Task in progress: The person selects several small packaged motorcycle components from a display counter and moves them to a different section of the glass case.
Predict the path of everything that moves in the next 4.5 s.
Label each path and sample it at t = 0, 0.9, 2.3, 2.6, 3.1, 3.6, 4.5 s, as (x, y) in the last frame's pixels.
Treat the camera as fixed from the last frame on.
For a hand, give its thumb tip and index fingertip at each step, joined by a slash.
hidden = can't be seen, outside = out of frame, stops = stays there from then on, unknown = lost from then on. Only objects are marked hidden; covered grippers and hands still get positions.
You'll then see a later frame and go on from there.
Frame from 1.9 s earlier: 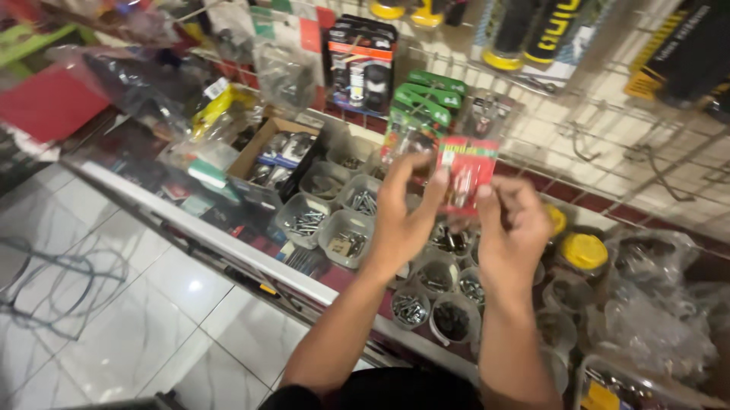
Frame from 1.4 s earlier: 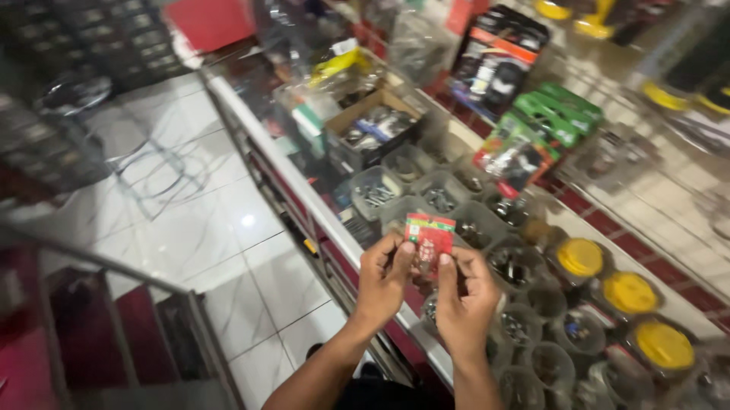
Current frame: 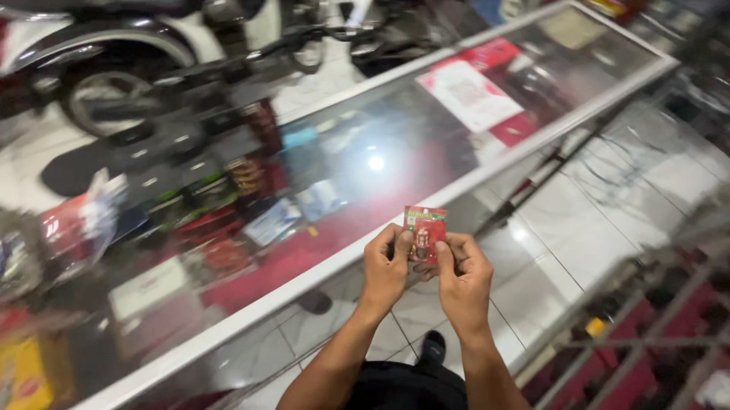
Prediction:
small red bulb blister pack: (424, 233) (385, 203) (327, 167) (311, 157) (313, 157) (321, 160) (303, 142)
left hand: (411, 231)/(412, 249) (360, 204)/(364, 216) (335, 206)/(313, 178) (337, 207)/(318, 180) (341, 206)/(320, 181) (347, 203)/(327, 176) (394, 220)/(390, 188)
right hand: (440, 243)/(436, 236) (389, 210)/(381, 203) (332, 176)/(326, 167) (322, 167)/(311, 156) (322, 168)/(313, 159) (326, 169)/(321, 158) (444, 228)/(448, 211)

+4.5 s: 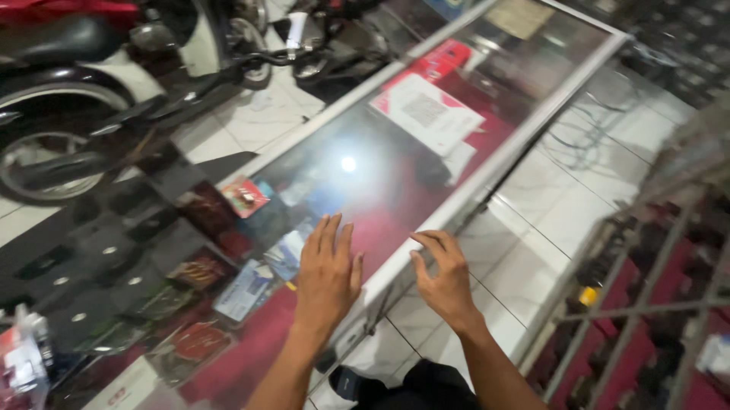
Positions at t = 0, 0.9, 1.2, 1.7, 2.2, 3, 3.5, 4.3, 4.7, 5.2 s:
left hand: (359, 257)/(348, 225) outside outside outside outside unknown
right hand: (414, 254)/(414, 235) outside outside outside outside outside outside unknown

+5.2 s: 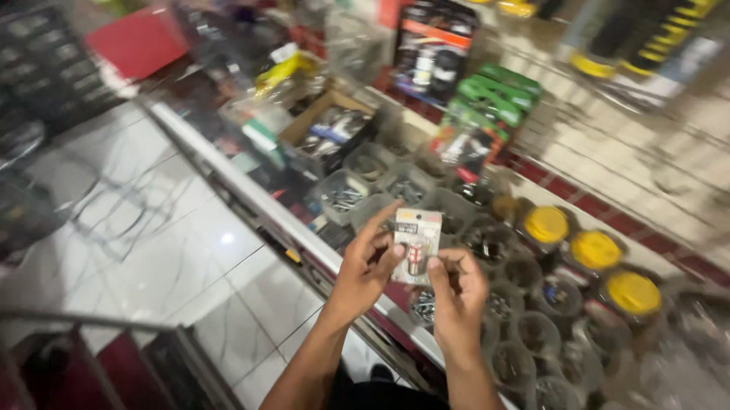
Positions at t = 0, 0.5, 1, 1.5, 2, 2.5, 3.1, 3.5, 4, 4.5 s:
small white bulb blister pack: (416, 246) (313, 313) outside outside outside outside outside outside outside outside
left hand: (403, 250)/(399, 209) (293, 333)/(276, 296) outside outside outside outside outside outside outside outside
right hand: (431, 260)/(429, 259) (328, 324)/(326, 322) outside outside outside outside outside outside outside outside

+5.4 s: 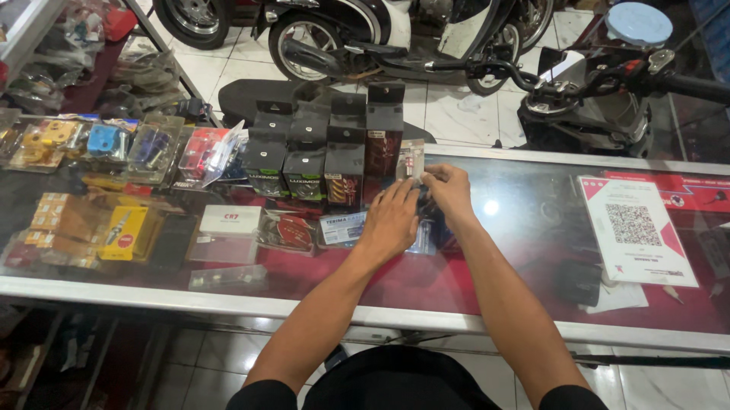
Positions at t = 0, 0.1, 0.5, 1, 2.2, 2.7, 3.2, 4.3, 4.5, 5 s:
left hand: (414, 221)/(415, 189) (415, 221)/(415, 189) (409, 219)/(415, 192) (421, 230)/(425, 200) outside outside outside unknown
right hand: (423, 176)/(423, 170) (423, 176)/(425, 168) (422, 176)/(428, 164) (456, 225)/(464, 204) outside outside outside unknown

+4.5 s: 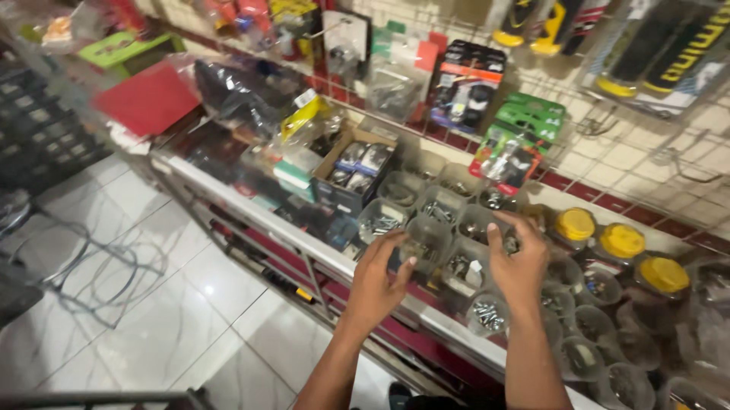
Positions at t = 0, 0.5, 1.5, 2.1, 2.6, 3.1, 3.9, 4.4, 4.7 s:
green and red headlight bulb pack: (508, 157) (508, 157) (509, 155) (404, 241) (322, 331) outside outside outside outside
left hand: (413, 258)/(407, 232) (526, 115)/(507, 95) (539, 116)/(539, 102) (385, 244)/(406, 257) (296, 371)/(325, 372) outside outside outside outside
right hand: (493, 224)/(499, 211) (523, 185)/(546, 161) (539, 171)/(531, 160) (439, 252)/(425, 244) (354, 346)/(338, 337) outside outside outside outside

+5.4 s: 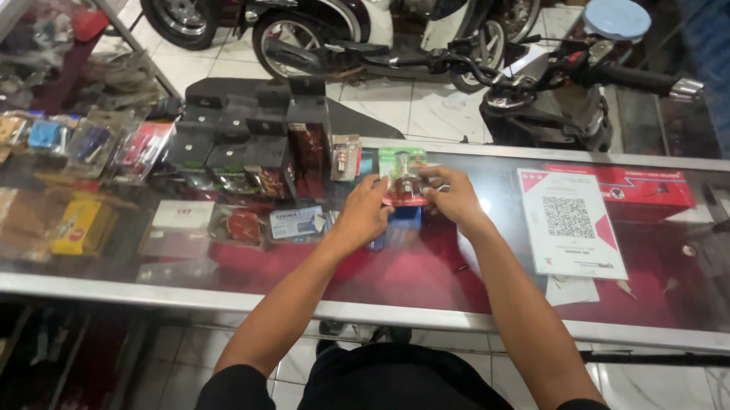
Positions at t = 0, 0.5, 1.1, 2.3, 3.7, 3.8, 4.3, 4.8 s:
green and red headlight bulb pack: (403, 177) (397, 169) (398, 168) (435, 171) (435, 171) (435, 171) hidden hidden
left hand: (391, 210)/(388, 177) (376, 196)/(376, 169) (372, 196)/(371, 166) (398, 212)/(405, 178) outside outside outside outside
right hand: (424, 193)/(418, 175) (419, 184)/(416, 169) (419, 185)/(418, 170) (455, 193)/(456, 172) outside outside outside outside

